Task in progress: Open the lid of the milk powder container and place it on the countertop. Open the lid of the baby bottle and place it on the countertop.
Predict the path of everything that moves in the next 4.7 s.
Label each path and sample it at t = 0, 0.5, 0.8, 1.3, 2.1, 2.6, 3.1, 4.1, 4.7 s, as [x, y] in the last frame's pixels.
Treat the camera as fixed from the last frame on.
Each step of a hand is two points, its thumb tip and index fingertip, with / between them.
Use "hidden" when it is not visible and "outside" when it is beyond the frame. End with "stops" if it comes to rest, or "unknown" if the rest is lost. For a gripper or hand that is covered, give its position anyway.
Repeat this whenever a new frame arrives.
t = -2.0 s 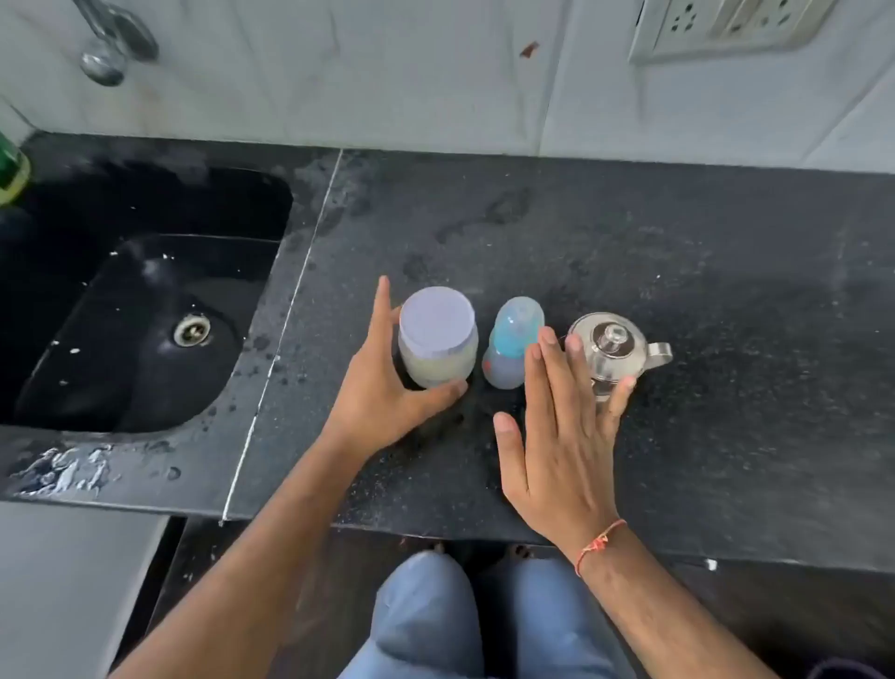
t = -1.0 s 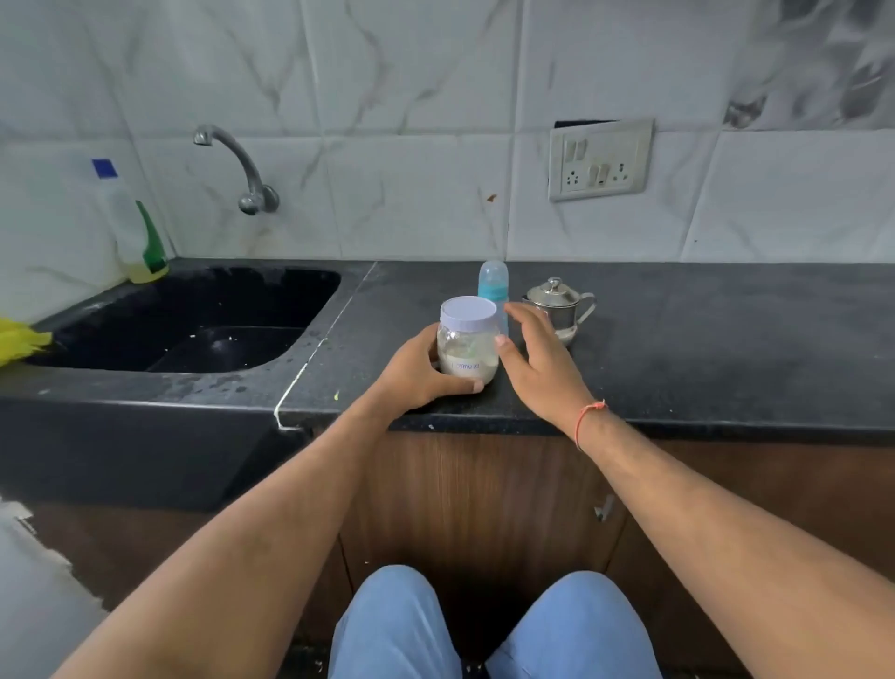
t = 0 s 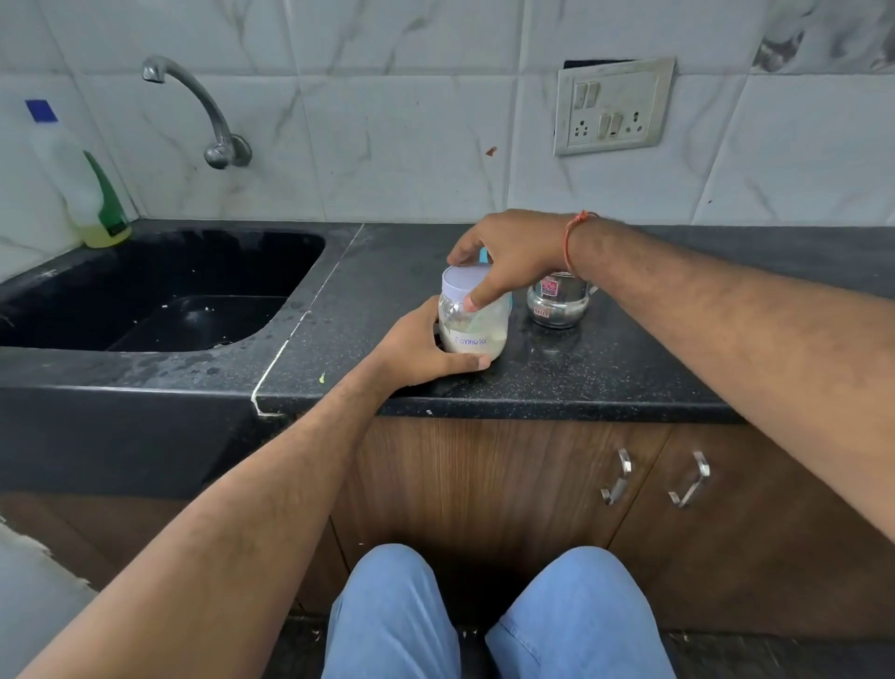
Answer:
clear milk powder jar: [474, 328] [473, 326] [470, 324] [469, 323] [460, 309] [442, 296] [432, 290] [432, 281] [432, 281]
lavender jar lid: [466, 281] [460, 275] [459, 272] [457, 272] [502, 234] [648, 320] [639, 323] stops
clear baby bottle: [498, 293] [498, 293] [498, 293] [498, 293] [498, 293] [498, 293] [498, 293] [494, 335] [494, 337]
clear bottle cap: [496, 236] [496, 236] [496, 236] [496, 236] [496, 236] [496, 236] [496, 236] [494, 274] [524, 237]
teal ring with nipple: [484, 256] [484, 256] [484, 256] [484, 256] [484, 256] [484, 256] [484, 256] [494, 300] [495, 291]
left hand: [486, 364]/[466, 313] [485, 361]/[463, 309] [482, 360]/[460, 308] [482, 357]/[459, 307] [472, 355]/[452, 298] [452, 339]/[436, 283] [446, 328]/[386, 255] [500, 342]/[493, 322] [504, 347]/[495, 331]
right hand: [468, 307]/[460, 269] [453, 301]/[483, 275] [445, 304]/[459, 262] [453, 299]/[452, 275] [510, 274]/[493, 217] [639, 345]/[652, 286] [600, 289]/[608, 232] [487, 297]/[482, 272] [533, 260]/[508, 226]

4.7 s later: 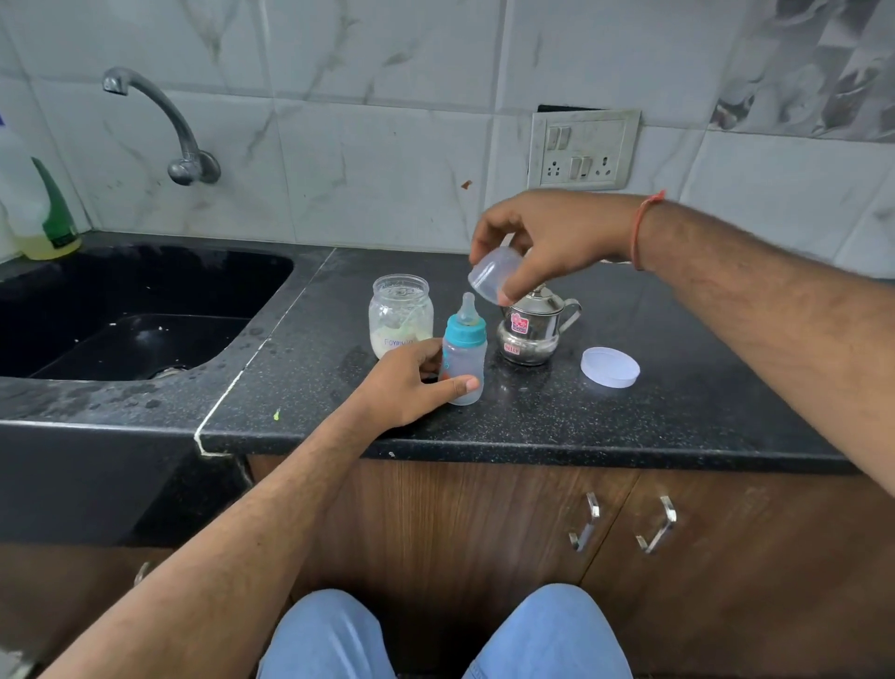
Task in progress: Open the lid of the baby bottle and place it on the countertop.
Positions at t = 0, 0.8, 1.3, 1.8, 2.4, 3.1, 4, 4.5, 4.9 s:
clear bottle cap: [495, 276] [572, 365] stops
teal ring with nipple: [466, 326] [464, 324] [464, 325] [462, 322] [466, 329] [466, 330] [504, 301] [536, 368] [546, 371]
right hand: [504, 300]/[479, 264] [574, 389]/[554, 349] [582, 391]/[563, 340] [447, 329]/[481, 323] [446, 346]/[453, 319] [440, 342]/[476, 318] [509, 318]/[482, 290] [542, 381]/[516, 356] [553, 383]/[521, 363]

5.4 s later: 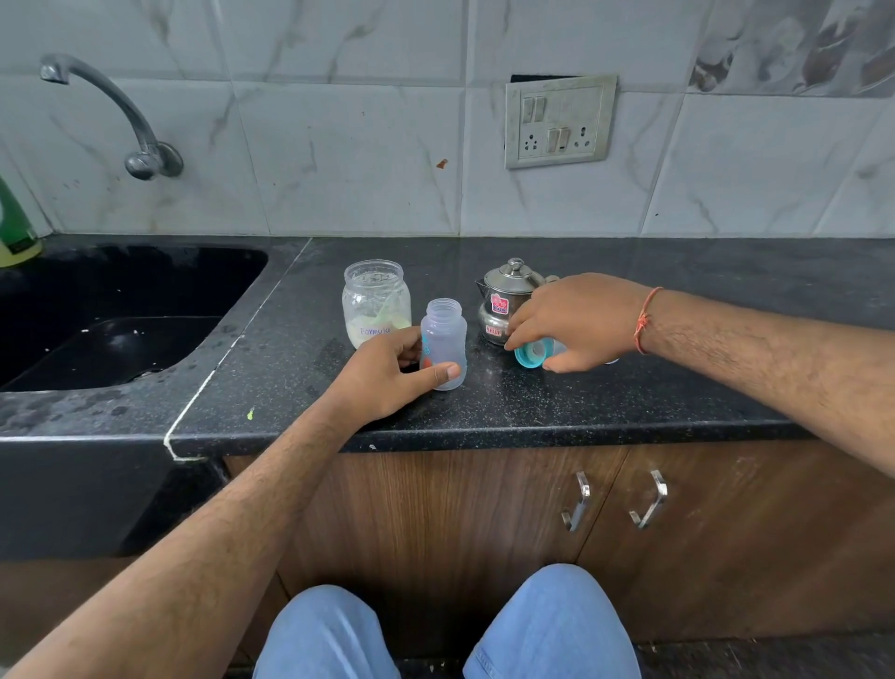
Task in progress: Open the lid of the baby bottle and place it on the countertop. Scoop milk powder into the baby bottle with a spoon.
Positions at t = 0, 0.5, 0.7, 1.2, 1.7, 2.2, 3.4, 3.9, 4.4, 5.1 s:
clear milk powder jar: [376, 301] [376, 301] [376, 301] [376, 301] [380, 323] [369, 338] [369, 338] [367, 334] [368, 328] [366, 325]
clear baby bottle: [443, 346] [441, 345] [438, 345] [445, 332] [398, 355] stops
small pale green spoon: hidden hidden hidden hidden hidden [395, 353] [386, 346] [386, 340] [388, 304] [399, 296]
left hand: [453, 367]/[450, 351] [453, 370]/[448, 347] [405, 330]/[410, 333] [387, 323]/[333, 286] [402, 366]/[366, 305] [388, 384]/[361, 304] [390, 384]/[364, 301] [391, 380]/[362, 298] [390, 376]/[361, 298] [393, 372]/[358, 299]
right hand: [539, 362]/[501, 351] [461, 370]/[466, 306] [437, 375]/[470, 313] [456, 361]/[475, 320] [467, 348]/[475, 333] [370, 336]/[383, 316] [403, 329]/[410, 333] [391, 317]/[400, 332] [412, 275]/[422, 299] [423, 268]/[428, 289]

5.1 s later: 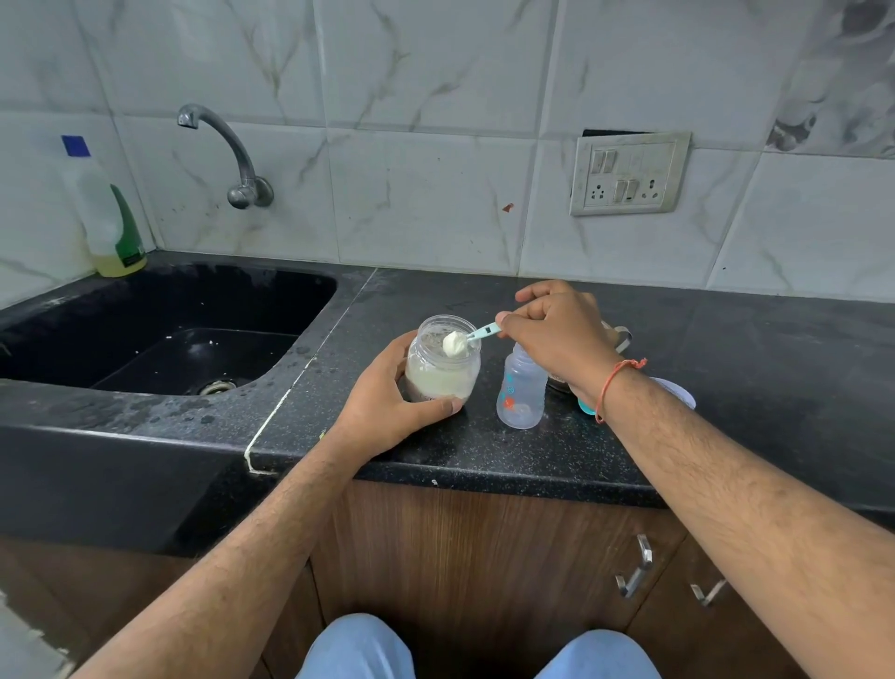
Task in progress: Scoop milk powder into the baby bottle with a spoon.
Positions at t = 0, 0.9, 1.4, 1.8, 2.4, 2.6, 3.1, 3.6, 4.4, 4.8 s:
clear milk powder jar: [442, 363] [425, 346] stops
clear baby bottle: [523, 389] [523, 389] [524, 384] [503, 374] stops
small pale green spoon: [471, 336] [526, 307] [569, 321] [562, 322] [548, 336] [545, 338] [539, 346] [531, 344] [516, 365] [522, 359]
left hand: [459, 409]/[431, 335] [436, 375]/[376, 315] [543, 401]/[498, 343] [512, 395]/[499, 356] [511, 401]/[495, 359] stops
right hand: [497, 312]/[500, 332] [559, 293]/[554, 308] [606, 307]/[601, 319] [600, 306]/[594, 320] [581, 321]/[579, 333] [576, 322]/[572, 331] [562, 330]/[562, 341] [549, 313]/[565, 335] [523, 336]/[537, 348] [527, 330]/[545, 342]

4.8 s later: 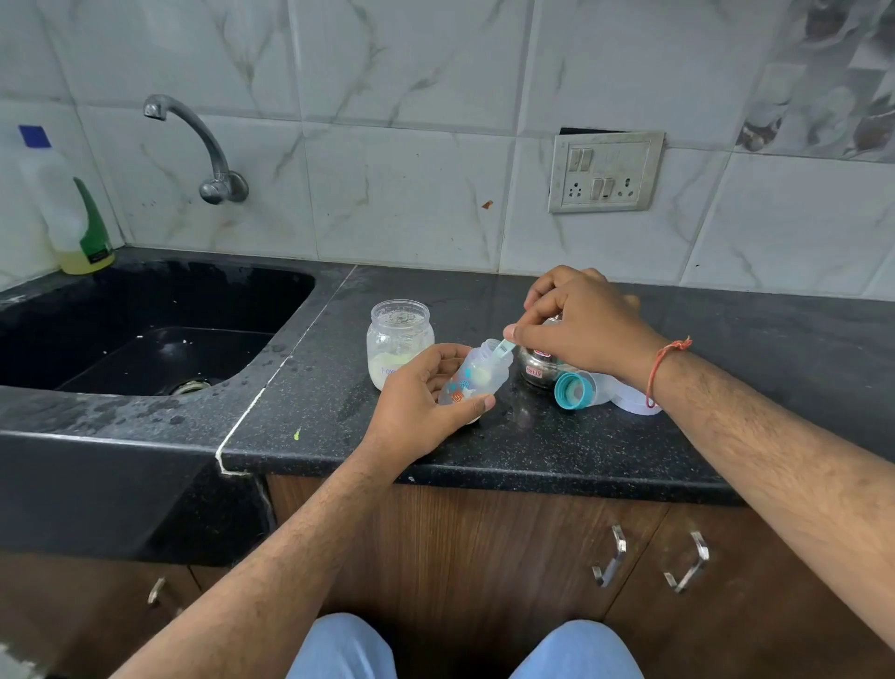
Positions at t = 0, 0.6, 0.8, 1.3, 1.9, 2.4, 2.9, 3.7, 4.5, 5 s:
small pale green spoon: [498, 354] [508, 344] [518, 331] [544, 312] [486, 292] [425, 311] [418, 343] [419, 327] [461, 288] [523, 301]
left hand: [490, 401]/[473, 354] [490, 403]/[475, 357] [490, 403]/[479, 355] [502, 402]/[478, 361] [413, 362]/[342, 309] [427, 391]/[392, 322] [424, 388]/[393, 318] [428, 382]/[390, 316] [427, 376]/[388, 325] [403, 351]/[360, 291]
right hand: [502, 326]/[520, 337] [520, 314]/[530, 324] [540, 300]/[545, 313] [577, 292]/[578, 311] [519, 269]/[522, 287] [439, 280]/[443, 290] [418, 334]/[430, 337] [422, 298]/[435, 311] [489, 264]/[490, 278] [555, 277]/[555, 288]

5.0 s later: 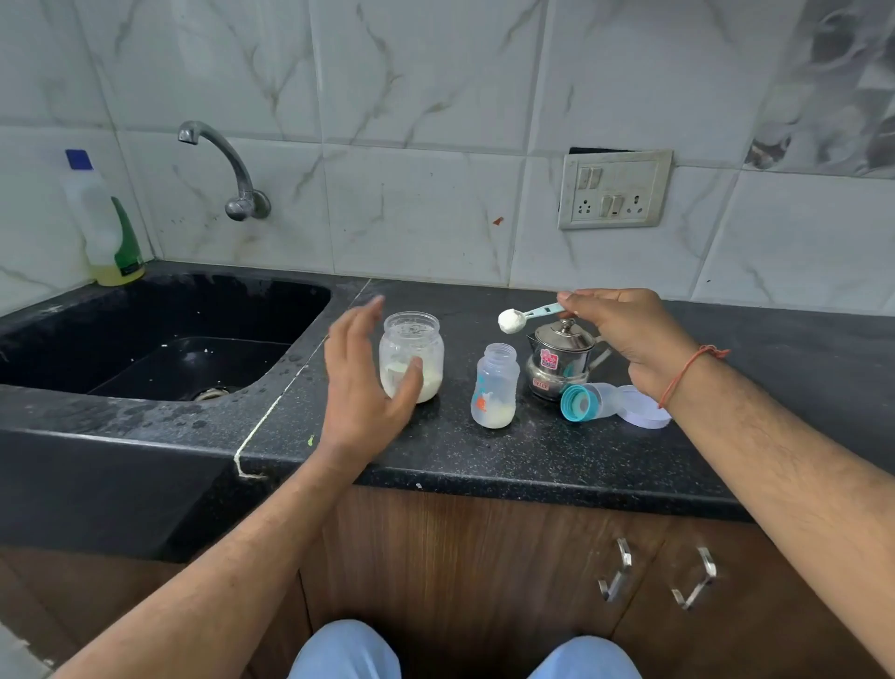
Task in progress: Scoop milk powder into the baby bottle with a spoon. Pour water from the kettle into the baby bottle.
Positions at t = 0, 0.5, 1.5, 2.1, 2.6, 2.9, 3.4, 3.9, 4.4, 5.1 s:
small pale green spoon: [529, 315] [564, 327] [527, 344] [511, 359] [511, 359] [513, 354] [525, 328] [455, 309] [415, 342] hidden
left hand: [412, 362]/[373, 305] [515, 404]/[481, 351] [504, 406]/[492, 358] [504, 407]/[491, 357] [504, 405]/[490, 356] [504, 407]/[490, 357] [508, 402]/[472, 355] [431, 378]/[375, 324] [434, 382]/[396, 331] [442, 366]/[419, 327]
right hand: [559, 292]/[560, 303] [598, 302]/[593, 315] [552, 316]/[554, 328] [511, 333]/[523, 345] [505, 336]/[519, 344] [514, 325]/[526, 335] [552, 302]/[561, 320] [480, 280]/[487, 301] [415, 304]/[426, 309] [609, 318]/[600, 315]

